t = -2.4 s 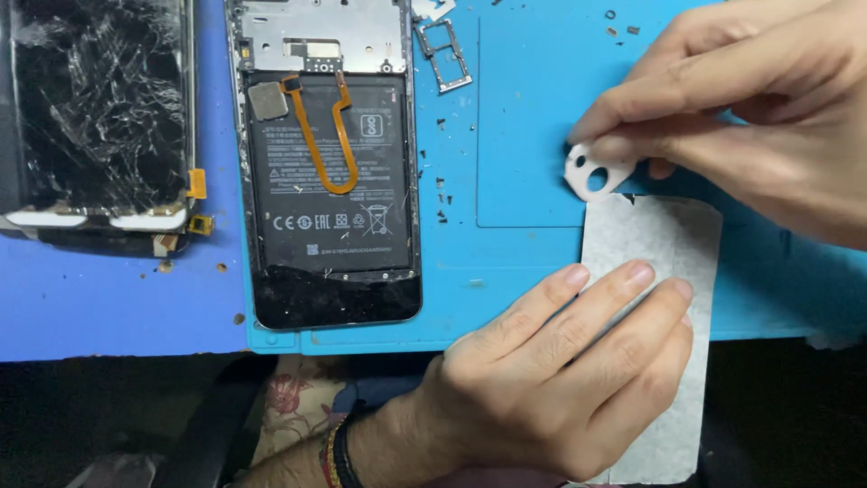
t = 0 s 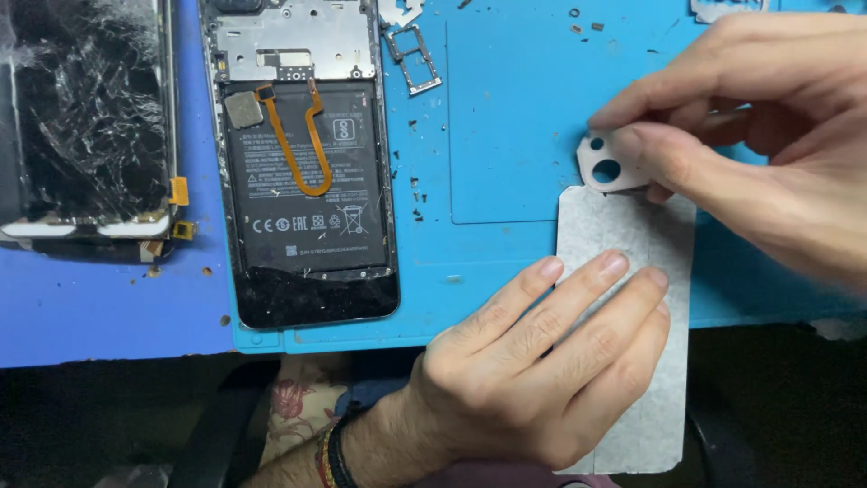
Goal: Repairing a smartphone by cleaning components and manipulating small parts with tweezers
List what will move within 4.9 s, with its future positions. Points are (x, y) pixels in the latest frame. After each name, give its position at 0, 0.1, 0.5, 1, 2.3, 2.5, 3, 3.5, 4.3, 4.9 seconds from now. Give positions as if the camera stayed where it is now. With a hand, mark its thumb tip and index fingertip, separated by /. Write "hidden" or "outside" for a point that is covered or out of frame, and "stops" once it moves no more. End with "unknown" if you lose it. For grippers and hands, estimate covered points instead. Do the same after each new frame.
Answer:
white plastic pry pick with holes: hidden hidden hidden (745, 156) (740, 276) (754, 270) (759, 268) (753, 252) (761, 261) (741, 254)
phone glass panel covered in white tape: (622, 329) (626, 330) (623, 332) (627, 338) (644, 360) stops
left hand: (653, 342)/(663, 316) (659, 341)/(665, 319) (656, 347)/(662, 319) (666, 338)/(671, 329) (642, 380)/(648, 368) (639, 381)/(648, 365) (635, 383)/(644, 367) (641, 382)/(650, 366) stops

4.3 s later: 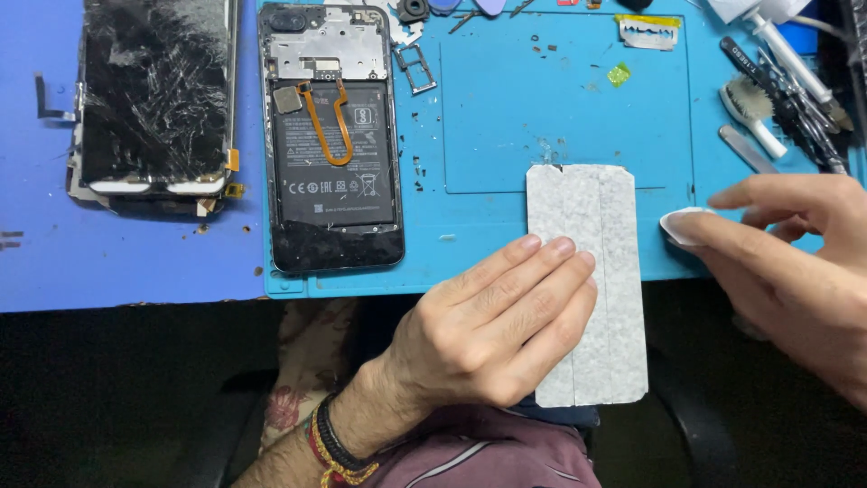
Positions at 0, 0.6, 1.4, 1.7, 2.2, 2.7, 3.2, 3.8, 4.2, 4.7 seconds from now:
white plastic pry pick with holes: (685, 225) (665, 214) (659, 227) (653, 221) (665, 218) (624, 238) (612, 202) (614, 280) (610, 297) (585, 200)
left hand: (590, 291)/(593, 288) (590, 293)/(594, 288) (590, 289)/(595, 286) (590, 290)/(595, 288) (591, 287)/(596, 288) (589, 297)/(599, 286) (590, 294)/(596, 289) (576, 297)/(582, 293) (576, 295)/(577, 291) (567, 295)/(556, 315)
right hand: (696, 228)/(676, 226) (669, 248)/(669, 213) (666, 257)/(668, 236) (695, 255)/(650, 232) (718, 255)/(672, 218) (672, 272)/(625, 234) (651, 235)/(613, 201) (685, 342)/(617, 276) (672, 366)/(612, 292) (623, 228)/(585, 203)

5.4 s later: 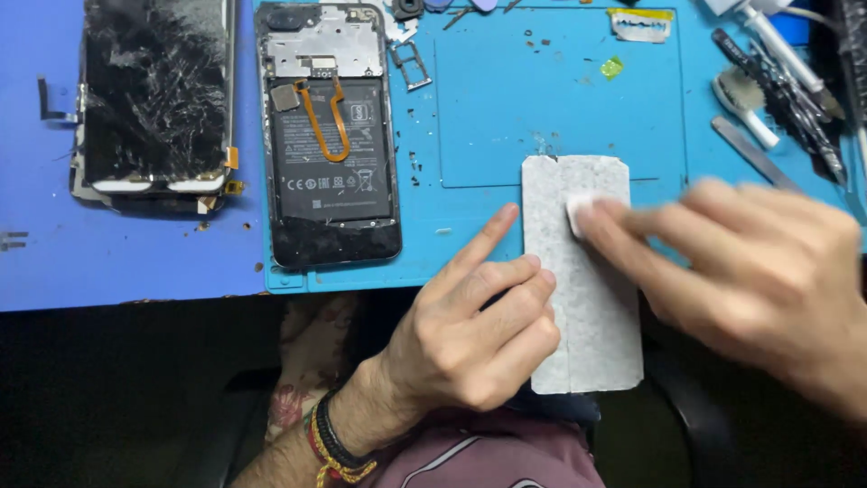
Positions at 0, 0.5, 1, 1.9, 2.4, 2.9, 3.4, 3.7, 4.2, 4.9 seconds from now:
white plastic pry pick with holes: (583, 214) (580, 232) (582, 201) (562, 226) (561, 256) (547, 179) (554, 261) (547, 262) (529, 186) (533, 279)
phone glass panel covered in white tape: (581, 274) (579, 275) (583, 275) (574, 267) (575, 269) (574, 267) (574, 272) (569, 272) (552, 274) (551, 276)
left hand: (547, 298)/(526, 332) (548, 301)/(528, 331) (551, 299)/(528, 335) (544, 299)/(525, 339) (538, 301)/(527, 337) (543, 303)/(511, 341) (542, 315)/(524, 328) (528, 326)/(525, 326) (519, 330)/(510, 334) (510, 332)/(496, 352)
right hand: (606, 245)/(587, 213) (617, 260)/(581, 232) (613, 222)/(580, 204) (617, 265)/(563, 223) (621, 301)/(561, 253) (575, 183)/(547, 173) (602, 287)/(554, 258) (606, 294)/(548, 259) (572, 229)/(529, 186) (600, 331)/(534, 273)

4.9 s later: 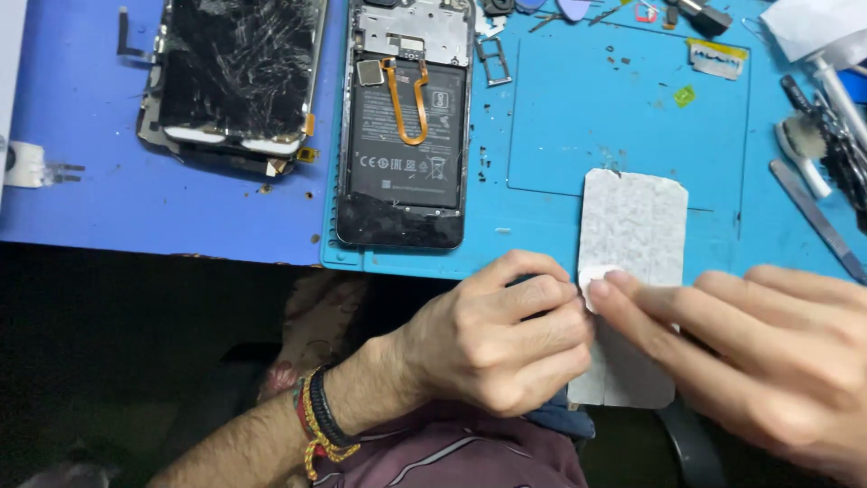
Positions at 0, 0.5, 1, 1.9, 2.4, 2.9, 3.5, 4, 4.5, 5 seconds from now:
white plastic pry pick with holes: (597, 287) (601, 209) (597, 250) (600, 276) (606, 255) (614, 198) (629, 205) (634, 315) (658, 217) (675, 254)
phone glass panel covered in white tape: (629, 286) (632, 283) (633, 287) (640, 282) (642, 281) (643, 284) (645, 283) (646, 279) (653, 284) (657, 283)
left hand: (585, 335)/(552, 354) (600, 330)/(564, 340) (589, 333)/(562, 346) (595, 336)/(570, 344) (609, 317)/(570, 339) (610, 322)/(580, 334) (609, 324)/(586, 328) (614, 326)/(593, 328) (611, 328)/(598, 323) (614, 326)/(602, 324)
right hand: (661, 347)/(601, 282) (629, 237)/(606, 212) (669, 317)/(611, 255) (676, 336)/(606, 273) (674, 313)/(615, 258) (649, 212)/(617, 198) (669, 233)/(634, 209) (713, 386)/(636, 313) (684, 233)/(662, 215) (732, 301)/(674, 252)

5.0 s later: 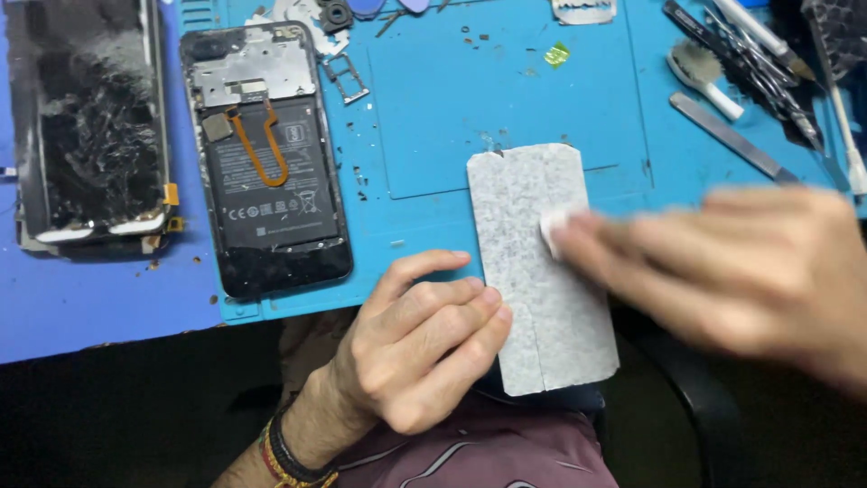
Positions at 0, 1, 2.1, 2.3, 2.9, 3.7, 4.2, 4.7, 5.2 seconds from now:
white plastic pry pick with holes: (557, 232) (593, 182) (585, 205) (692, 251) (714, 78) (711, 79) (710, 76) (633, 160) (589, 267)
phone glass panel covered in white tape: (542, 267) (547, 267) (555, 266) (563, 267) (598, 297) (472, 166) (587, 223) (545, 248) (534, 252)
left hand: (501, 323)/(500, 320) (508, 321)/(504, 318) (513, 323)/(515, 316) (521, 319)/(530, 311) (545, 285)/(549, 235) (454, 225)/(424, 152) (585, 278)/(594, 267) (563, 310)/(570, 294) (545, 339)/(568, 308)
right hand: (620, 269)/(556, 229) (616, 207)/(598, 185) (606, 227)/(591, 204) (723, 265)/(681, 226) (739, 65)/(741, 47) (740, 70)/(742, 48) (740, 68)/(746, 42) (671, 161)/(642, 151) (668, 339)/(599, 268)

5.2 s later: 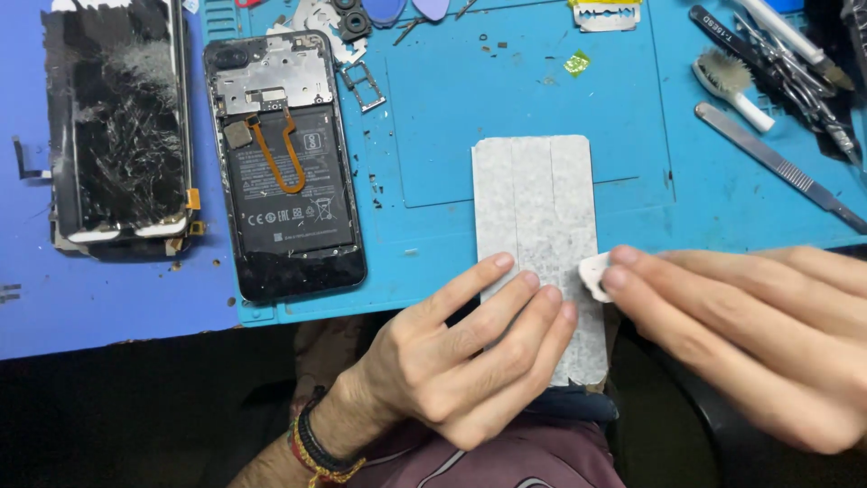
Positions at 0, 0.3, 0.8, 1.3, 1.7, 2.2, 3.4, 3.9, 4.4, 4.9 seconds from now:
white plastic pry pick with holes: (597, 277) (578, 299) (560, 300) (549, 301) (540, 268) (535, 189) (547, 285) (557, 194) (564, 306) (577, 179)
phone glass panel covered in white tape: (540, 260) (531, 259) (529, 256) (516, 257) (515, 257) (508, 258) (513, 261) (514, 261) (514, 263) (520, 258)
left hand: (549, 349)/(575, 318) (538, 340)/(560, 316) (541, 322)/(522, 347) (520, 324)/(498, 353) (521, 322)/(492, 356) (510, 332)/(499, 350) (516, 342)/(507, 349) (521, 326)/(503, 351) (521, 331)/(500, 356) (528, 323)/(506, 349)
right hand: (677, 353)/(607, 277) (645, 387)/(581, 308) (642, 394)/(569, 303) (623, 381)/(557, 306) (609, 329)/(549, 268) (574, 232)/(541, 195) (613, 337)/(551, 283) (582, 213)/(561, 199) (635, 387)/(571, 310) (604, 206)/(580, 179)

